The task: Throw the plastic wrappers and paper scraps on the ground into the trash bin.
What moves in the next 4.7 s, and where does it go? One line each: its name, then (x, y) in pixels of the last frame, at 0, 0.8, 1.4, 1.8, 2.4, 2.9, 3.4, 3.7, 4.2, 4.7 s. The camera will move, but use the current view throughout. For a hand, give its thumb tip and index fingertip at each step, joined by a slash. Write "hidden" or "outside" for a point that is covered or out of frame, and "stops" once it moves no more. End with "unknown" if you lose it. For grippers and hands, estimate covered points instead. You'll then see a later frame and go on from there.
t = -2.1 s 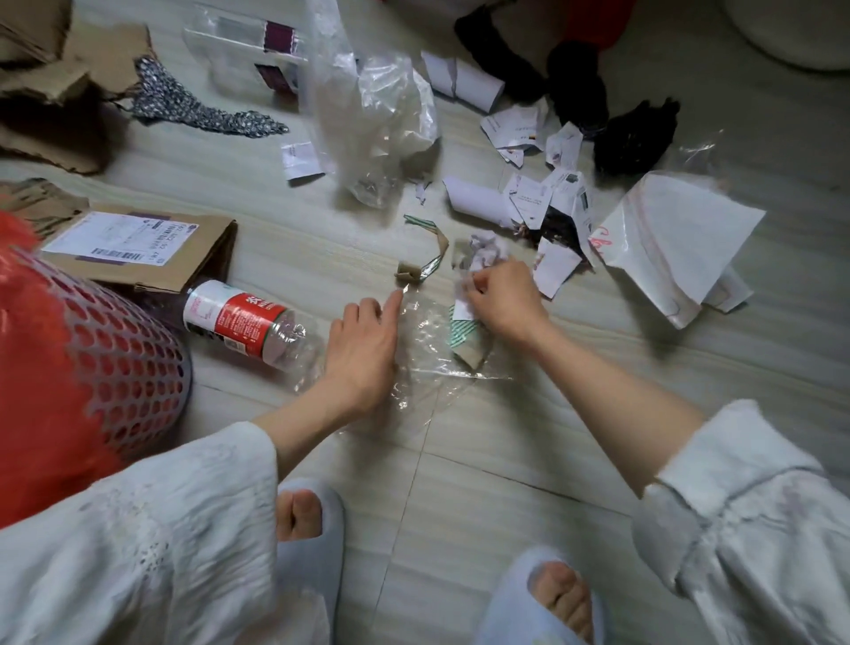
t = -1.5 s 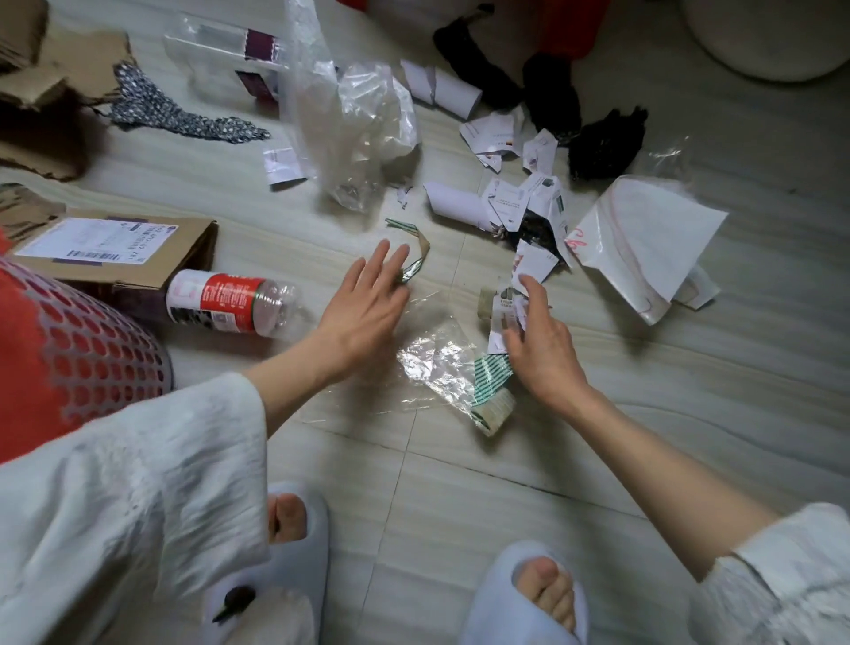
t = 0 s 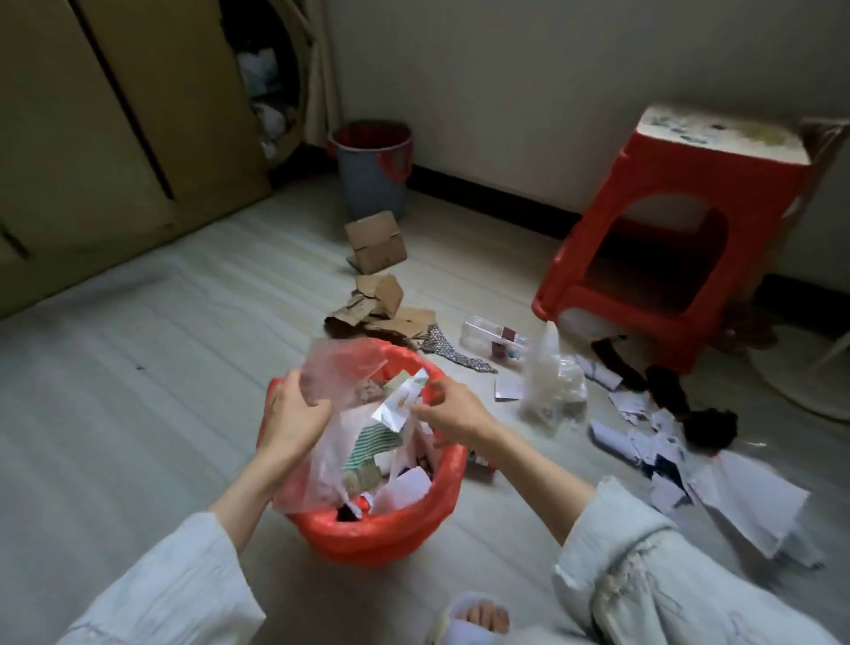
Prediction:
clear plastic wrapper: (339, 412) (365, 376) (369, 386) (390, 409) (390, 434) (359, 433) (357, 433) (356, 429) (351, 421) (351, 421)
left hand: (322, 401)/(314, 379) (331, 352)/(323, 358) (336, 373)/(345, 345) (355, 388)/(388, 371) (364, 406)/(397, 415) (370, 496)/(390, 461) (352, 474)/(381, 458) (362, 450)/(383, 445) (455, 415)/(483, 407) (663, 477)/(688, 469)
right hand: (414, 409)/(413, 402) (386, 360)/(397, 379) (403, 439)/(366, 392) (423, 452)/(422, 409) (443, 455)/(450, 397) (443, 453)/(448, 393) (440, 451)/(446, 394) (442, 448)/(447, 397) (520, 450)/(517, 404) (757, 515)/(743, 487)

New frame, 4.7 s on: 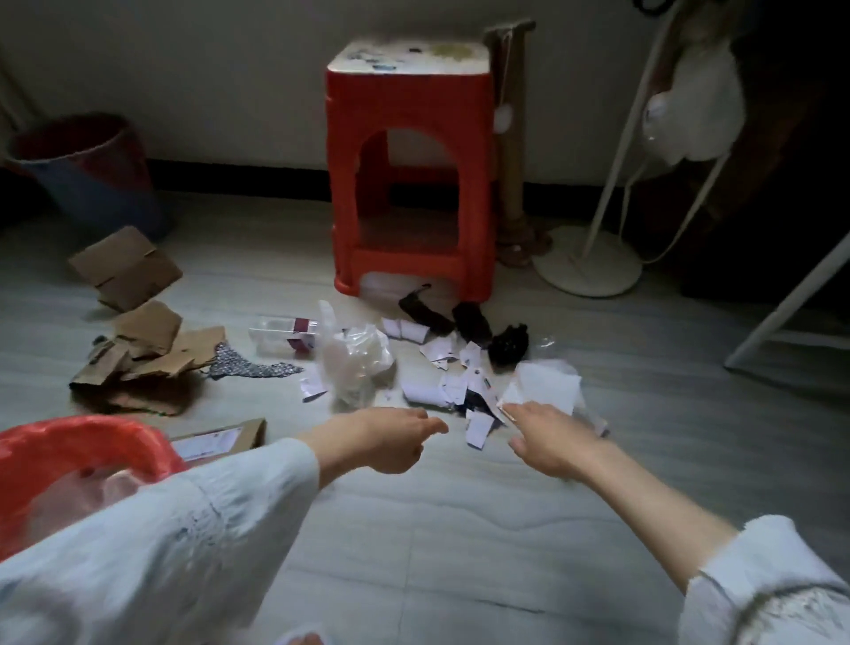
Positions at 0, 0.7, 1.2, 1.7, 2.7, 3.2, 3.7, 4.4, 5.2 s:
white plastic bag with red lines: (547, 390) (546, 421) (492, 495) (473, 514) (440, 491) (416, 500) (406, 499) (105, 459) (46, 550)
bunch of paper scraps and black wrapper: (478, 406) (478, 406) (478, 406) (478, 406) (478, 406) (483, 402) (489, 417) (238, 387) (140, 536)
left hand: (418, 433)/(449, 412) (455, 460)/(466, 444) (477, 486)/(471, 477) (461, 489)/(455, 477) (407, 471)/(407, 465) (382, 471)/(377, 468) (390, 458)/(387, 456) (56, 414)/(60, 407) (3, 517)/(30, 470)
right hand: (511, 431)/(505, 405) (553, 450)/(551, 455) (515, 541)/(510, 547) (476, 503)/(502, 435) (479, 495)/(475, 497) (471, 421)/(487, 407) (497, 428)/(497, 432) (228, 406)/(244, 409) (102, 544)/(66, 526)

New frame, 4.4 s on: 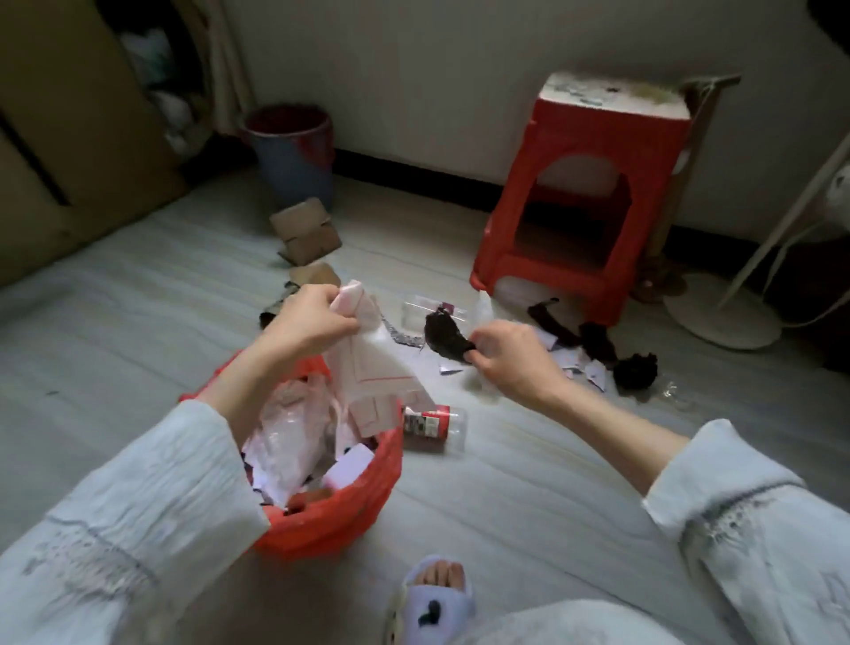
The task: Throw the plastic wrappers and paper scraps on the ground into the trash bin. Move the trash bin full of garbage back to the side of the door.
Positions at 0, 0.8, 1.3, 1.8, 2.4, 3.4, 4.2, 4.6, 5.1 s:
trash bin with red liner: (308, 465) (308, 465) (308, 465) (308, 465) (304, 444) (707, 427) (811, 439) (790, 455) (790, 455)
white plastic bag with red lines: (372, 366) (297, 437) (308, 432) (321, 434) (321, 426) (834, 426) stops
bunch of paper scraps and black wrapper: (452, 338) (328, 441) (335, 473) (335, 473) (335, 473) hidden hidden hidden hidden
left hand: (356, 324)/(357, 320) (261, 396)/(276, 367) (318, 436)/(324, 410) (324, 453)/(317, 439) (327, 431)/(331, 406) (761, 446)/(752, 417) (706, 473)/(730, 450) (623, 452)/(630, 437) (546, 417)/(557, 398)
right hand: (468, 347)/(471, 353) (329, 434)/(302, 414) (349, 441)/(355, 439) (371, 415)/(372, 383) (380, 435)/(383, 428) (847, 487)/(845, 480) (842, 470)/(834, 470) (730, 447)/(718, 429) (633, 413)/(630, 397)

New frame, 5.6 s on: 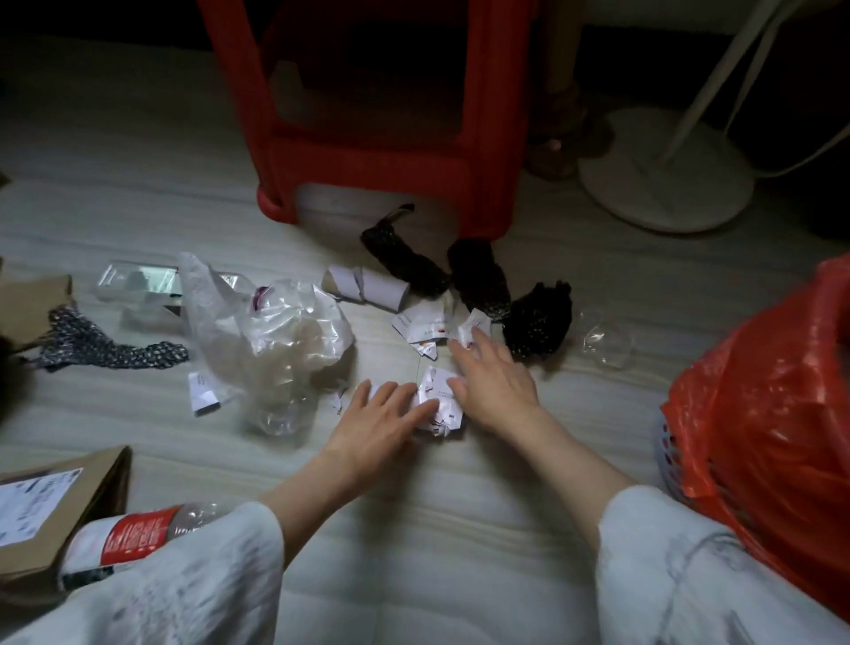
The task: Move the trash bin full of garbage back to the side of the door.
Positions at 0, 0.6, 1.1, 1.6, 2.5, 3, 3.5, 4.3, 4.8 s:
white cardboard tube: (412, 410) (393, 470) (372, 515) (365, 531) outside hidden hidden hidden hidden
torn white paper pieces: (440, 399) (424, 448) (427, 480) (419, 502) outside outside stops
small torn paper scrap: (474, 328) (460, 400) (469, 426) (480, 455) (486, 478) (486, 478) (486, 478) (433, 498) (644, 276)
crumpled black mesh wad: (538, 321) (538, 321) (538, 321) (538, 321) (538, 321) (538, 321) (538, 321) (506, 382) (833, 148)
small clear plastic shell: (606, 342) (606, 342) (606, 342) (606, 342) hidden hidden hidden hidden outside
left hand: (401, 443)/(426, 404) (349, 508)/(383, 468) (339, 510)/(375, 477) (329, 537)/(362, 497) outside (570, 398)/(577, 357) (489, 440)/(507, 406) (424, 476)/(431, 451) (643, 292)/(608, 255)
right hand: (451, 375)/(452, 335) (446, 447)/(446, 424) (441, 487)/(455, 428) (439, 495)/(428, 469) outside (738, 310)/(726, 259) (553, 326)/(593, 297) (538, 406)/(526, 391) outside/(832, 225)

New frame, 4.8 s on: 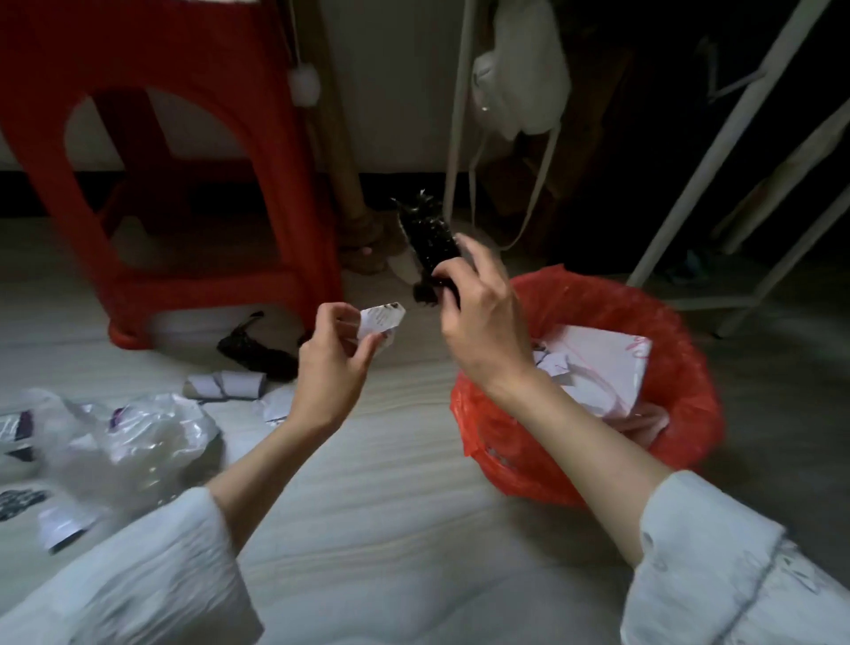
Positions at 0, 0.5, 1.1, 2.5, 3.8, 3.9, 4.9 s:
crumpled black mesh wad: (430, 246) (537, 324) (529, 342) stops
small clear plastic shell: (465, 239) (520, 284) (576, 329) stops
black mesh sleeve: (328, 355) (328, 355) (328, 355) (355, 448) (553, 320) (578, 316) hidden
printed white paper scrap: (278, 403) (278, 403) (278, 403) (286, 466) (488, 293) (528, 329) hidden
left hand: (379, 330)/(357, 313) (508, 340)/(517, 313) (287, 430)/(296, 413) (302, 479)/(283, 438) (467, 307)/(476, 276) (514, 328)/(514, 294) (297, 481)/(303, 448)
right hand: (450, 296)/(438, 279) (567, 333)/(565, 308) (342, 370)/(348, 337) (348, 490)/(351, 436) (570, 279)/(570, 274) (597, 306)/(591, 305) (327, 417)/(333, 385)

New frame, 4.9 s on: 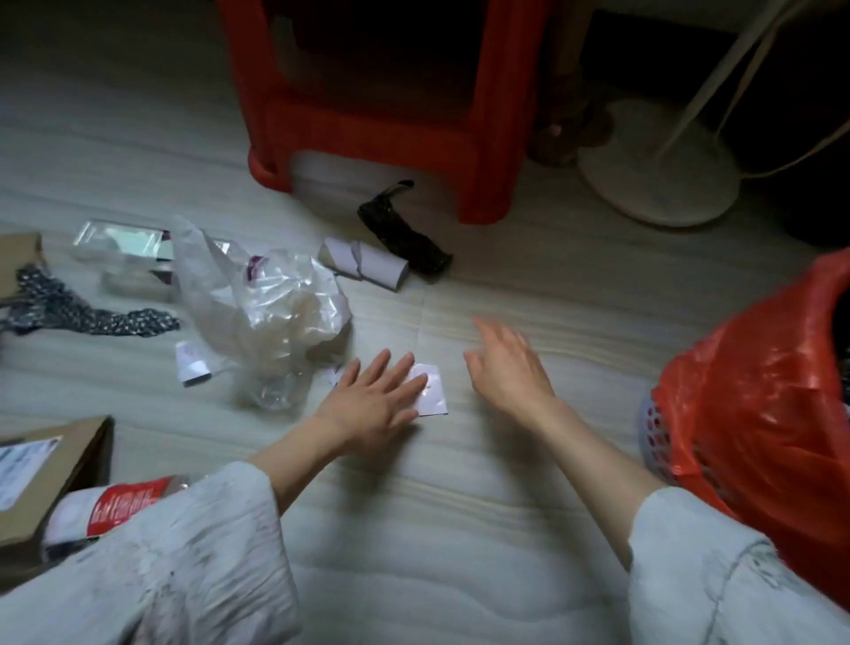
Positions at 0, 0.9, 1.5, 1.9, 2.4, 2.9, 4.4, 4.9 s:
small white square packet: (425, 391) (416, 378) (418, 381) (436, 340) outside hidden hidden hidden
torn white cardboard tube: (363, 262) (363, 262) (420, 318) (537, 267) outside outside hidden hidden
black mesh strip with tail: (404, 235) (407, 220) (448, 282) (538, 318) hidden hidden hidden hidden
crumpled translucent plastic bag: (270, 317) (270, 317) (270, 317) (270, 317) (270, 317) (270, 317) (216, 291) (235, 293)
left hand: (416, 406)/(426, 368) (400, 396)/(403, 367) (374, 389)/(381, 395) (407, 341)/(412, 350) outside outside (222, 317)/(217, 273) (249, 325)/(238, 276)
right hand: (468, 347)/(478, 308) (388, 252)/(407, 227) (438, 344)/(454, 313) (543, 307)/(569, 269) outside outside (334, 373)/(328, 348) (359, 380)/(358, 376)

